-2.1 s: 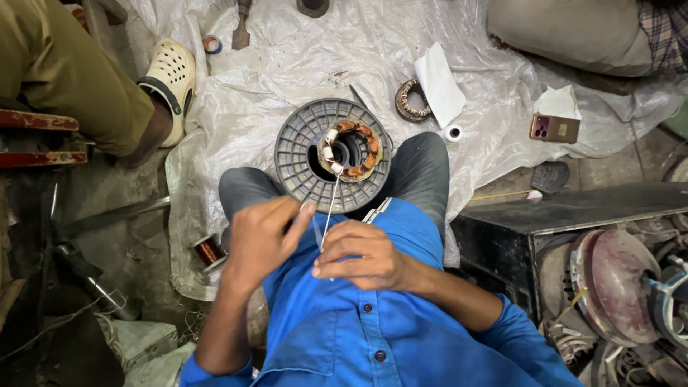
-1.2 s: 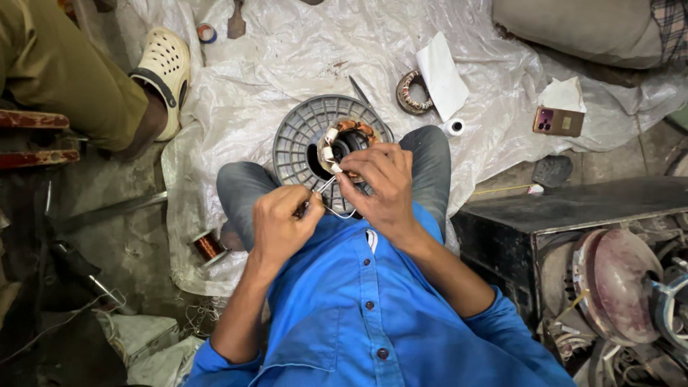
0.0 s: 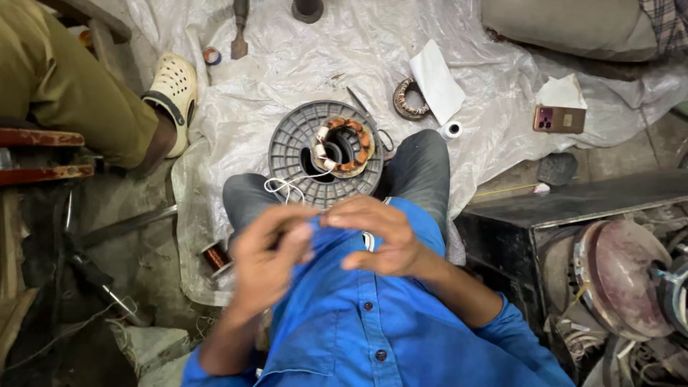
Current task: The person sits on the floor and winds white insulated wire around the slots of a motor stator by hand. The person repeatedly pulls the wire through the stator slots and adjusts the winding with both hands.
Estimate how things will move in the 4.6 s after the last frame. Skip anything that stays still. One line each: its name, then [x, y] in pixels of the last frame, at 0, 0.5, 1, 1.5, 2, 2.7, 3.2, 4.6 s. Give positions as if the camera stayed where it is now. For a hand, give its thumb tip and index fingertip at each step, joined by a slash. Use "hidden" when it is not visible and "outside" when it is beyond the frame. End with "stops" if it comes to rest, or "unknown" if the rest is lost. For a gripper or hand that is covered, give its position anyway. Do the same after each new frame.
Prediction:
white insulated wire: [288, 190] [287, 184] [283, 184] [278, 187] [367, 196] [319, 183] [339, 175] [310, 188]
left hand: [303, 232]/[308, 219] [332, 211]/[336, 197] [329, 206]/[333, 196] [315, 198]/[324, 187] [351, 184]/[308, 131] [344, 189]/[322, 142] [342, 184]/[330, 158] [302, 215]/[322, 215]
right hand: [342, 257]/[338, 225] [339, 242]/[351, 211] [370, 211]/[370, 199] [369, 202]/[372, 194] [373, 159]/[378, 154] [370, 160]/[376, 159] [348, 164]/[350, 157] [419, 214]/[417, 212]

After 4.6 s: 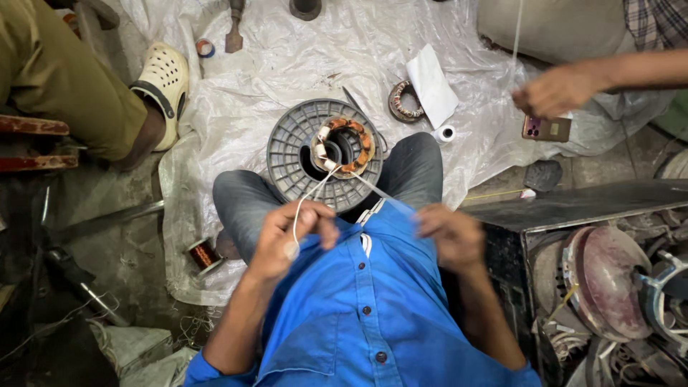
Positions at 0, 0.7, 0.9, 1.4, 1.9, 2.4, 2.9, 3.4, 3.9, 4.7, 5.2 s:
white insulated wire: [317, 191] [343, 185] [346, 177] [352, 139] [349, 131] [350, 128] [353, 142] [350, 137] [423, 175] [354, 193] [342, 201]
left hand: [310, 218]/[330, 219] [339, 205]/[357, 195] [341, 191]/[346, 175] [339, 179]/[339, 161] [337, 175]/[336, 162] [342, 177]/[343, 164] [348, 176]/[344, 164] [345, 175]/[343, 163] [347, 174]/[345, 164] [347, 185]/[342, 161] [345, 182]/[340, 161]
right hand: [425, 221]/[422, 218] [350, 204]/[344, 188] [349, 191]/[351, 179] [349, 169]/[356, 161] [351, 161]/[356, 156] [351, 162]/[355, 152] [379, 192]/[384, 186] [371, 185]/[380, 172] [502, 184]/[514, 174] [353, 214]/[353, 208] [336, 232]/[334, 228]

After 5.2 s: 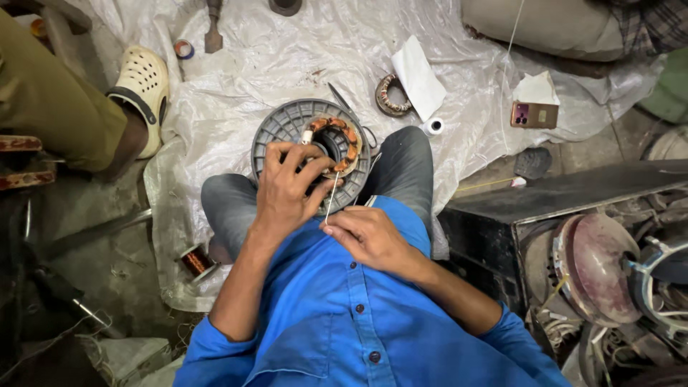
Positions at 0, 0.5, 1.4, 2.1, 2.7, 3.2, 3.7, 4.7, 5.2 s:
white insulated wire: [331, 200] [350, 229] [361, 222] [326, 191] [328, 192] [328, 192] [332, 191] [343, 222] [332, 206]
left hand: [333, 180]/[328, 160] [334, 244]/[332, 224] [319, 244]/[323, 233] [336, 208]/[335, 204] [337, 208]/[335, 205] [337, 209]/[336, 206] [339, 209]/[335, 199] [372, 276]/[380, 273] [329, 229]/[330, 254]
right hand: [327, 232]/[325, 227] [394, 204]/[394, 198] [598, 113]/[585, 109] [360, 187]/[364, 179] [365, 139]/[367, 138] [364, 131]/[367, 130] [348, 149]/[350, 146] [359, 238]/[337, 234] [453, 197]/[450, 193]

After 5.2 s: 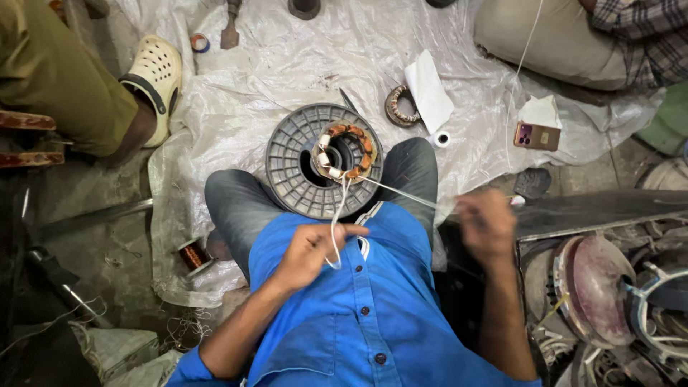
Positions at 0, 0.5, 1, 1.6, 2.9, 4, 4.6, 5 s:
white insulated wire: [342, 206] [341, 198] [324, 146] [330, 176] [323, 158] [370, 178] [393, 176] [351, 204]
left hand: [338, 229]/[338, 254] [321, 217]/[340, 240] [296, 125]/[290, 106] [330, 187]/[324, 179] [336, 199]/[336, 184] [357, 181]/[348, 168] [355, 188]/[346, 172] [347, 196]/[342, 174]
right hand: [461, 205]/[459, 200] [357, 211]/[352, 199] [357, 195]/[361, 192] [355, 197]/[355, 192] [341, 158]/[346, 149] [381, 187]/[387, 184] [428, 183]/[440, 158] [350, 222]/[356, 214]

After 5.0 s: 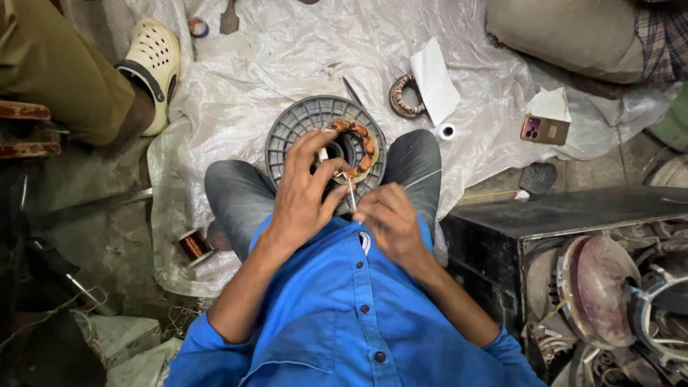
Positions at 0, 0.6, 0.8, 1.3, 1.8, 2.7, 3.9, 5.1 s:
white insulated wire: [353, 197] [371, 205] [354, 201] [352, 210] [374, 208] [387, 204] [364, 226] [343, 210]
left hand: [349, 188]/[344, 166] [344, 185]/[346, 165] [344, 187]/[347, 169] [345, 186]/[345, 165] [363, 240]/[365, 231] [393, 239]/[386, 212] [349, 199]/[347, 189] [353, 192]/[341, 171]
right hand: [351, 214]/[357, 206] [357, 229]/[356, 227] [360, 227]/[362, 231] [351, 249]/[354, 247] [388, 218]/[378, 218] [391, 259]/[376, 211] [372, 203]/[372, 191] [376, 155]/[375, 151]

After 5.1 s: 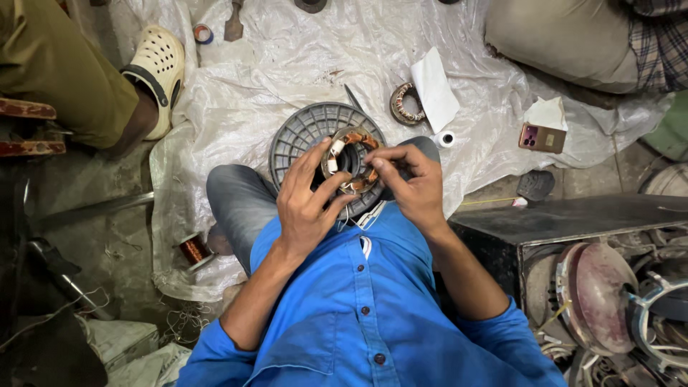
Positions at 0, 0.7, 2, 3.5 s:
white insulated wire: [347, 215] [349, 219] [360, 230] [358, 157]
left hand: [357, 197]/[345, 176] [356, 198]/[347, 178] [374, 281]/[377, 275] [311, 142]/[293, 110]
right hand: [380, 161]/[378, 157] [376, 172]/[375, 166] [391, 232]/[376, 223] [361, 195]/[365, 191]

